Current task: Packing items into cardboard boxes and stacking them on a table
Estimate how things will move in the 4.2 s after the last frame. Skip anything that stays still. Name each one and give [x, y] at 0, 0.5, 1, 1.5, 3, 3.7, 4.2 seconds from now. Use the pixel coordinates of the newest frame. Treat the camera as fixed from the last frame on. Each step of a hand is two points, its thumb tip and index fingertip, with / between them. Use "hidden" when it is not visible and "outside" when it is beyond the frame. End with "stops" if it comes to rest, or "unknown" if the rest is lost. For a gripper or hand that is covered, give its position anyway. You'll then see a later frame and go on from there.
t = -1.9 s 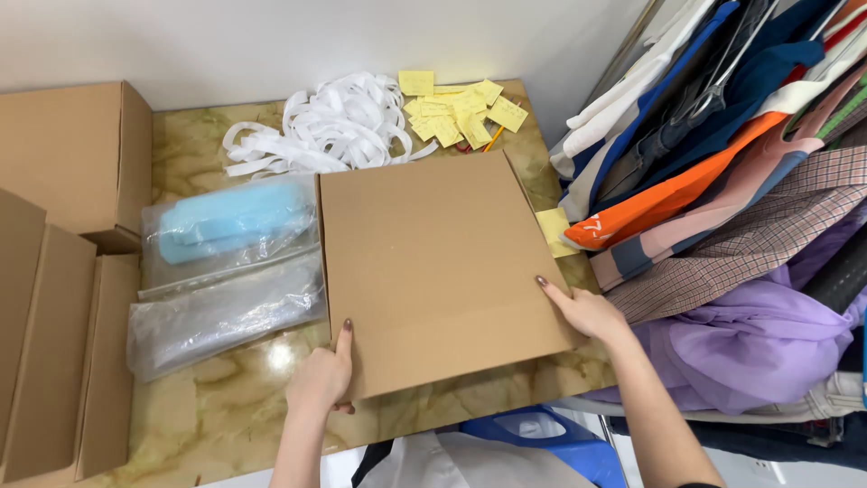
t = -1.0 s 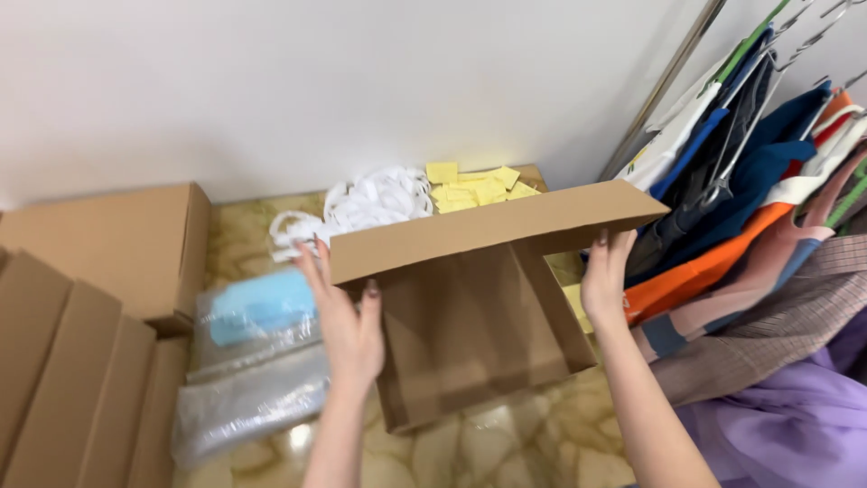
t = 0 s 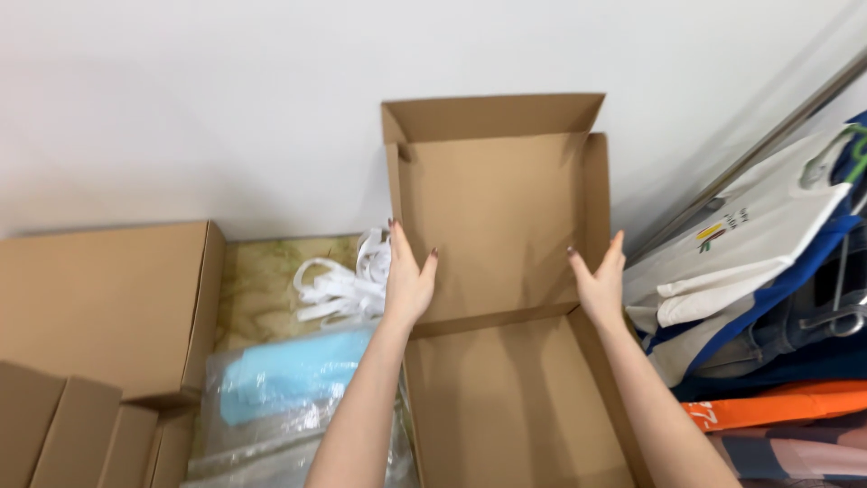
light blue garment in clear plastic bag: [291, 382] [291, 382] [291, 382] [296, 386] [297, 407] [428, 367] [523, 424]
left hand: [433, 252]/[394, 222] [262, 413]/[259, 404] [284, 448]/[290, 442] [287, 439]/[290, 438] [278, 439]/[290, 433] [276, 457]/[326, 420] [484, 438]/[467, 406]
right hand: [572, 253]/[623, 234] [440, 327]/[444, 285] [286, 395]/[292, 339] [283, 397]/[307, 357] [292, 424]/[296, 390] [466, 387]/[451, 355] [524, 429]/[515, 402]

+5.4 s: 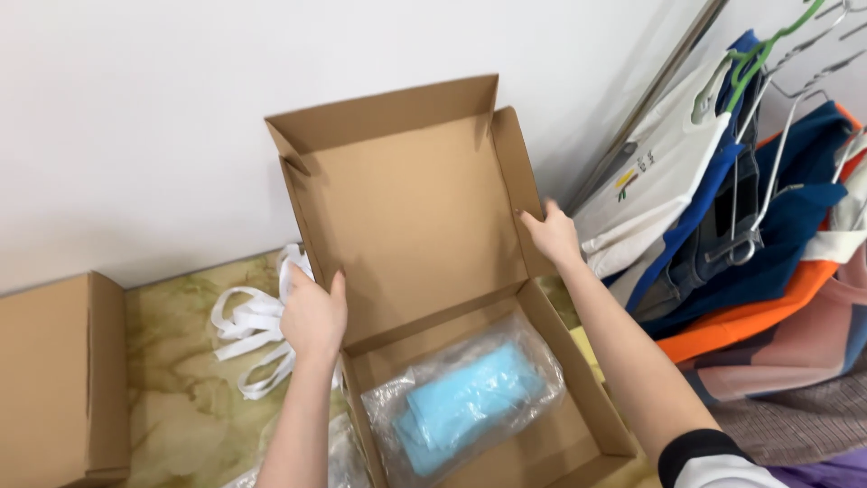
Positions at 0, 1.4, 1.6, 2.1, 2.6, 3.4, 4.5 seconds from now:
brown cardboard mailer box: [440, 298] [499, 433] [496, 441] [474, 423] [476, 418] [539, 476] [501, 363]
left hand: [343, 278]/[298, 272] outside outside outside outside/[354, 486] outside/[327, 477] [303, 392]/[299, 448]
right hand: [515, 213]/[538, 200] [648, 450]/[678, 387] [667, 485]/[666, 418] outside/[607, 446] [604, 429]/[604, 393] [785, 376]/[689, 336] [674, 281]/[679, 324]

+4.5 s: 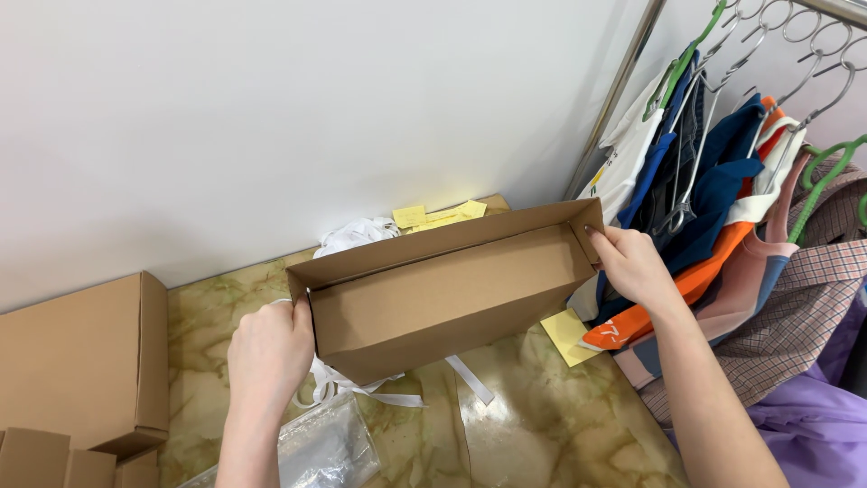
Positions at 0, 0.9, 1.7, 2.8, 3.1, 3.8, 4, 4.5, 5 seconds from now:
brown cardboard mailer box: [450, 291] [456, 290] [470, 350] [453, 393] [456, 400] [455, 397] [463, 396] [485, 411] [488, 398]
left hand: [296, 302]/[294, 347] [319, 310]/[328, 284] [343, 423]/[299, 369] [444, 485]/[418, 446] [427, 413]/[404, 380] outside/[371, 480] outside/[371, 481] outside/[362, 480] outside
right hand: [591, 227]/[599, 263] [605, 219]/[565, 221] [609, 324]/[624, 266] [490, 447]/[499, 400] [453, 390]/[460, 352] [558, 399]/[561, 399] [570, 399]/[566, 389] [611, 393]/[598, 381] [657, 365]/[627, 349]

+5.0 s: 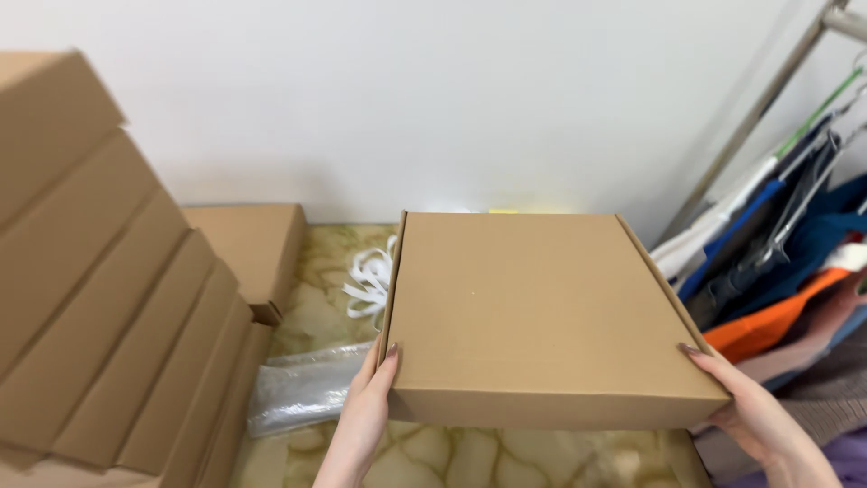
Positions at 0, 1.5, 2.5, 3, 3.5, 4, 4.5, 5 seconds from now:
brown cardboard mailer box: [535, 319] outside outside outside [136, 137] stops
right hand: [695, 355]/[672, 342] outside outside outside outside/[89, 172] [366, 312]/[381, 272] [345, 285]/[352, 271] [291, 257]/[306, 256]

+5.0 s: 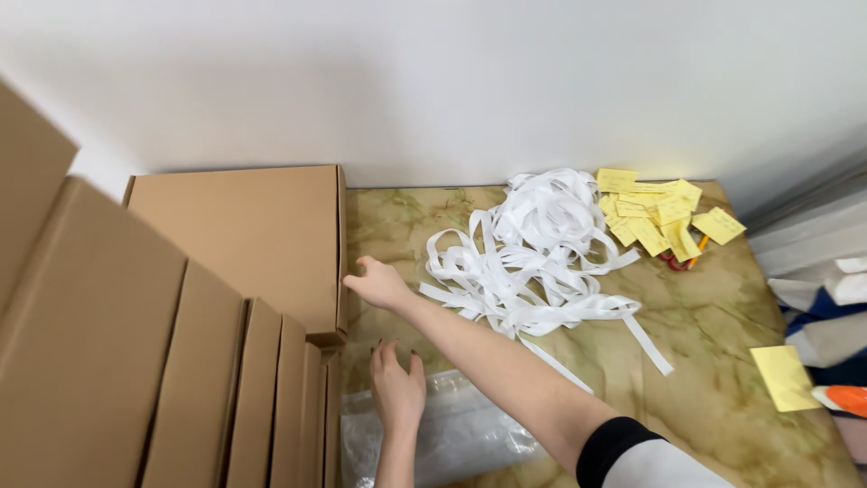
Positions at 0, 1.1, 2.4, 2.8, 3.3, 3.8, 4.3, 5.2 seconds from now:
brown cardboard mailer box: [244, 244] [255, 251] [488, 259] [615, 363] outside outside [681, 487] outside
left hand: [411, 356]/[397, 343] [379, 348]/[382, 347] [351, 376]/[337, 374] [485, 385]/[476, 353] outside/[599, 469] outside outside outside
right hand: [348, 279]/[359, 263] [367, 265]/[380, 273] [622, 286]/[603, 277] [779, 408]/[750, 389] outside outside outside/[816, 484] outside

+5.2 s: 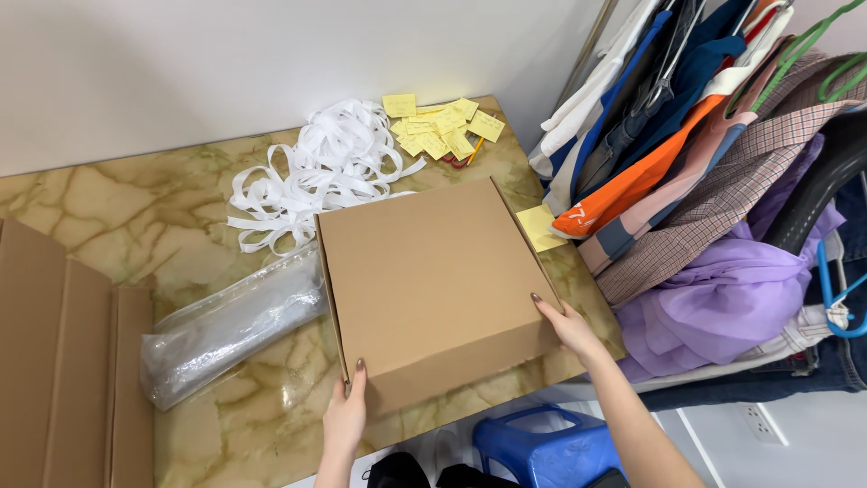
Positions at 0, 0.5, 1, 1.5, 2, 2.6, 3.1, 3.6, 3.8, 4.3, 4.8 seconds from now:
brown cardboard mailer box: [433, 291] [439, 278] [429, 223] [410, 166] [383, 144] [384, 152] [388, 145] stops
gray garment in clear plastic bag: [237, 328] [237, 328] [237, 328] [237, 328] [237, 328] [237, 328] [237, 328] [217, 314] [223, 314] [222, 313] [227, 322]
left hand: [360, 362]/[346, 373] [355, 348]/[364, 409] [313, 179]/[239, 145] [269, 148]/[253, 107] [274, 98]/[248, 61] [288, 132]/[248, 107] [169, 384]/[153, 390] [150, 385]/[157, 403] [149, 382]/[159, 390] [140, 369]/[151, 384] [183, 351]/[191, 357]
right hand: [534, 298]/[561, 300] [561, 275]/[567, 298] [565, 121]/[583, 92] [517, 100]/[569, 60] [470, 84]/[484, 55] [442, 102]/[465, 67] [253, 254]/[245, 239] [270, 300]/[268, 256] [272, 303]/[277, 268] [281, 303]/[281, 269] [288, 301]/[259, 255]

